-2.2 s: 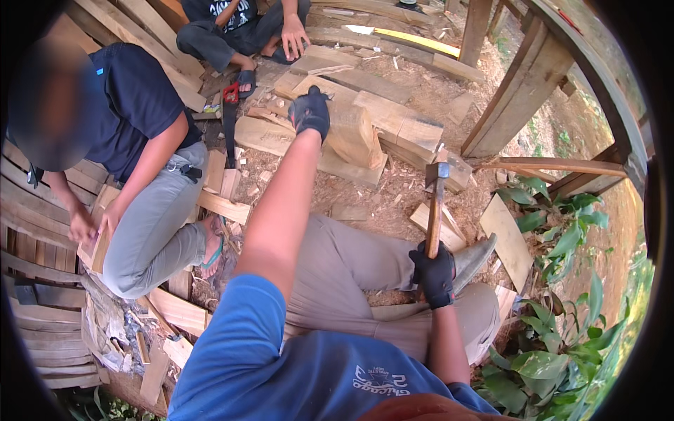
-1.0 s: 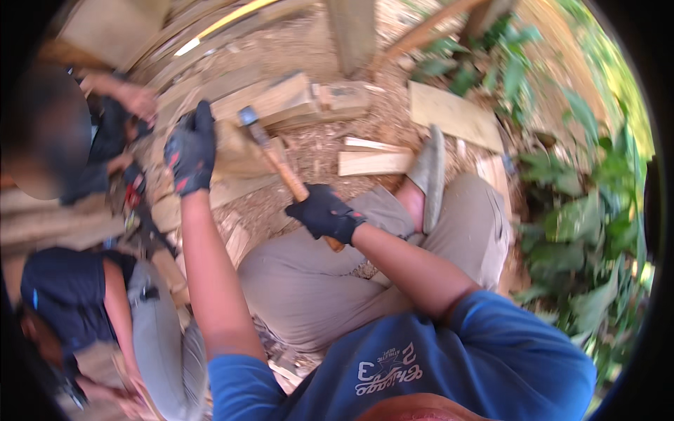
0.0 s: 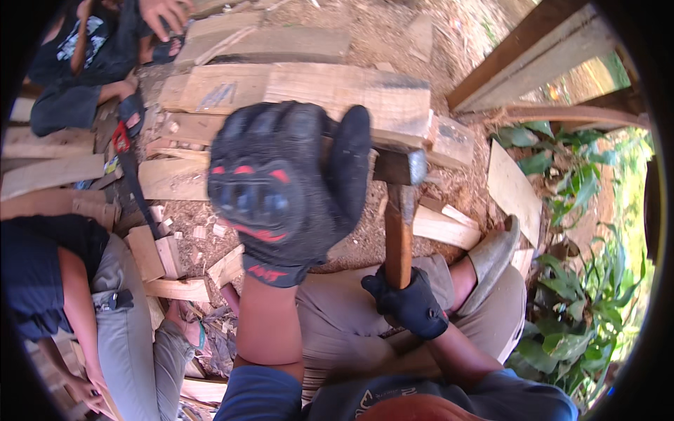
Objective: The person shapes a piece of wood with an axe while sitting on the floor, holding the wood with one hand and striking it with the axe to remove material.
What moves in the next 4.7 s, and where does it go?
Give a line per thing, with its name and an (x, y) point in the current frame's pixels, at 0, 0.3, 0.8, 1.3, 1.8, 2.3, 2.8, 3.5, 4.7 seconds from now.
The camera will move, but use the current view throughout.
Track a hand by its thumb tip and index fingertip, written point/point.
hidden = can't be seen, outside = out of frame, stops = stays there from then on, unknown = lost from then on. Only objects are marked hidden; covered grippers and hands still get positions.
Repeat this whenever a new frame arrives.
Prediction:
wooden-handled axe: (399, 216) (395, 219) (453, 195) (422, 224) (395, 203) (420, 250) hidden (389, 204) (525, 243)
hewn wooden block: (366, 174) (361, 170) (350, 155) (339, 141) (354, 169) (291, 166) (312, 174) (316, 158) (308, 186)
left hand: (338, 135)/(320, 123) (331, 138)/(324, 106) (349, 156)/(344, 106) (341, 138)/(325, 118) (346, 100)/(320, 116) (239, 95)/(235, 104) (270, 90)/(263, 94) (319, 64)/(292, 79) (277, 132)/(270, 138)
right hand: (367, 281)/(379, 293) (361, 284)/(378, 296) (366, 284)/(380, 290) (368, 283)/(382, 287) (373, 271)/(379, 268) (409, 271)/(406, 272) (584, 320)/(581, 320) (364, 257)/(375, 267) (467, 298)/(470, 295)

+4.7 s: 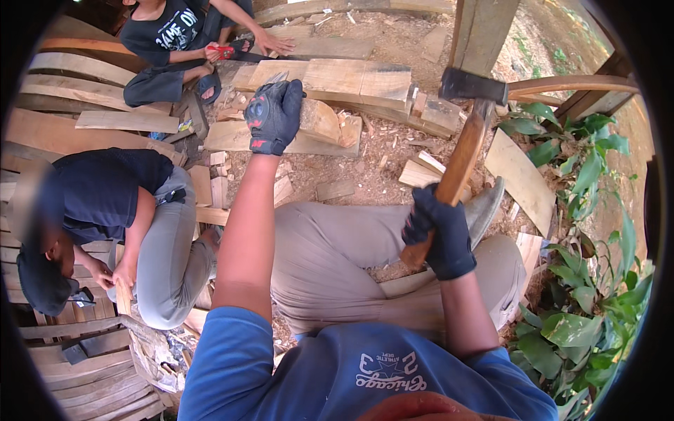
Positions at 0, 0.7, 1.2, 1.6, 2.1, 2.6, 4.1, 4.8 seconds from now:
wooden-handled axe: (465, 153) (403, 135) (394, 161) (602, 186) (370, 144) (380, 154) (448, 189) (358, 143)
hewn wooden block: (316, 120) (321, 115) (326, 111) (318, 110) (325, 112) (330, 119) (315, 110) (309, 110)
left hand: (298, 85)/(297, 93) (296, 60)/(295, 73) (317, 54)/(312, 69) (294, 56)/(293, 70) (304, 53)/(301, 67) (316, 55)/(311, 69) (290, 73)/(288, 80) (283, 75)/(283, 82)
right hand: (416, 194)/(425, 200) (373, 176)/(382, 193) (377, 198)/(384, 208) (506, 162)/(504, 181) (353, 186)/(364, 193) (364, 193)/(375, 195) (425, 238)/(435, 239) (350, 180)/(360, 183)

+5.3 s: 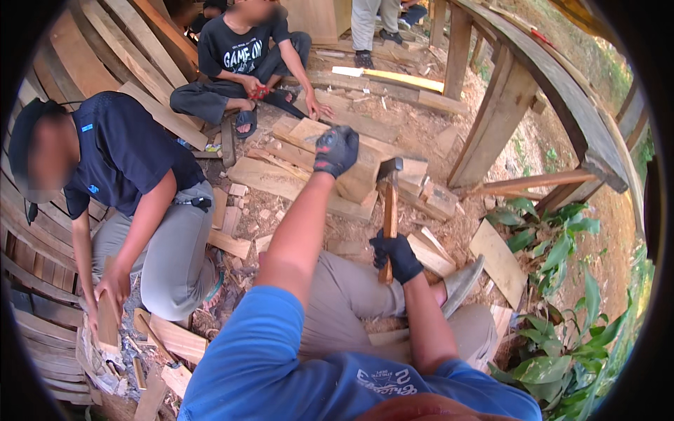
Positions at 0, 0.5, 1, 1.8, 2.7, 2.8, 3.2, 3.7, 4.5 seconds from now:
wooden-handled axe: (391, 210) (409, 239) (509, 194) (402, 236) (459, 278) (453, 277) (429, 269) (425, 275) (409, 261)
hewn wooden block: (358, 175) (344, 171) (347, 171) (337, 171) (311, 196) (315, 193) (345, 171) (356, 173) (325, 178)
left hand: (354, 131)/(350, 134) (333, 137)/(330, 140) (336, 136)/(331, 139) (325, 137)/(324, 139) (269, 151)/(276, 167) (274, 145)/(284, 163) (327, 116)/(319, 131) (354, 148)/(353, 145) (316, 137)/(306, 144)
right hand: (373, 241)/(381, 240) (389, 267)/(395, 267) (444, 216)/(451, 225) (386, 261)/(391, 265) (438, 300)/(440, 307) (432, 301)/(434, 307) (410, 298)/(413, 307) (405, 301)/(409, 308) (398, 289)/(404, 291)

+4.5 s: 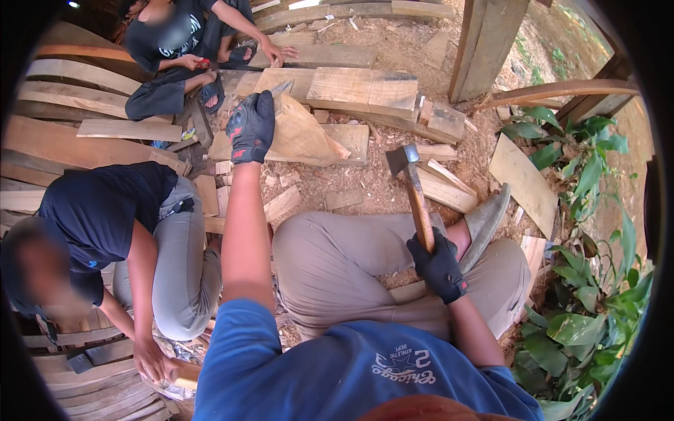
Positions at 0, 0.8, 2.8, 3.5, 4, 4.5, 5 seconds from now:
wooden-handled axe: (418, 205) (368, 170) (422, 81) (422, 177) (418, 178) (428, 112) (393, 122)
hewn wooden block: (295, 132) (316, 130) (295, 135) (290, 139) (299, 131) (290, 137) (304, 127)
left hand: (266, 91)/(262, 101) (287, 83)/(281, 99) (252, 95)/(250, 108) (280, 111)/(261, 91) (292, 118)/(260, 101) (245, 119)/(247, 121) (271, 94)/(272, 104)
right hand: (409, 242)/(419, 241) (368, 193)/(376, 200) (378, 132)/(385, 138) (416, 209)/(421, 215) (415, 217)/(420, 222) (400, 163)/(413, 167) (383, 165)/(391, 172)

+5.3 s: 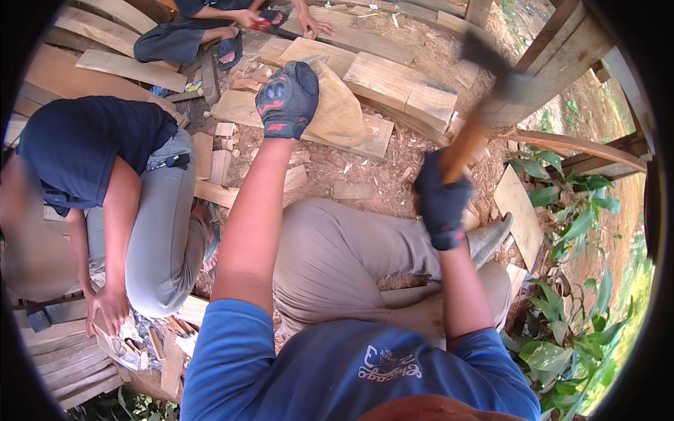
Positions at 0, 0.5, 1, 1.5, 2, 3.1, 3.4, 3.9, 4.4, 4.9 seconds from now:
wooden-handled axe: (469, 137) (563, 114) (465, 130) (385, 157) (614, 132) (604, 186) (408, 163) (595, 138) (442, 146) (436, 147)
hewn wooden block: (333, 107) (328, 107) (347, 107) (322, 107) (336, 105) (338, 110) (351, 108) (338, 111) (348, 111) (349, 109)
left hand: (306, 65)/(300, 76) (302, 61)/(295, 74) (324, 58)/(315, 69) (293, 63)/(289, 76) (304, 58)/(301, 72) (298, 69)/(301, 84) (319, 61)/(317, 76) (299, 68)/(299, 83) (314, 63)/(311, 77) (314, 64)/(312, 77)
right hand: (421, 160)/(424, 170) (494, 128)/(491, 138) (435, 167)/(439, 177) (388, 180)/(394, 190) (552, 143)/(552, 148) (505, 169)/(510, 172) (402, 187)/(412, 195) (511, 132)/(510, 138) (423, 183)/(429, 195) (409, 181)/(416, 189)

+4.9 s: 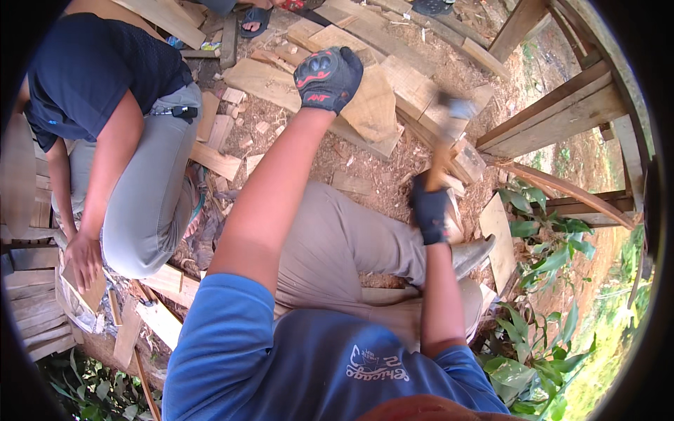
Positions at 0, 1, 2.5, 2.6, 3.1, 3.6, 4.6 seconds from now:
wooden-handled axe: (441, 158) (414, 167) (408, 162) (439, 156) (401, 165) (598, 176) (399, 152)
hewn wooden block: (370, 103) (383, 107) (367, 100) (367, 98) (372, 99) (370, 100) (359, 94)
left hand: (350, 52)/(341, 64) (384, 52)/(363, 60) (355, 54)/(343, 62) (352, 50)/(341, 59) (363, 51)/(351, 58) (364, 53)/(351, 59) (341, 48)/(333, 51)
right hand: (411, 183)/(414, 193) (398, 193)/(402, 201) (396, 189)/(399, 197) (418, 184)/(421, 192) (394, 185)/(399, 194) (521, 167)/(517, 178) (384, 185)/(388, 194)

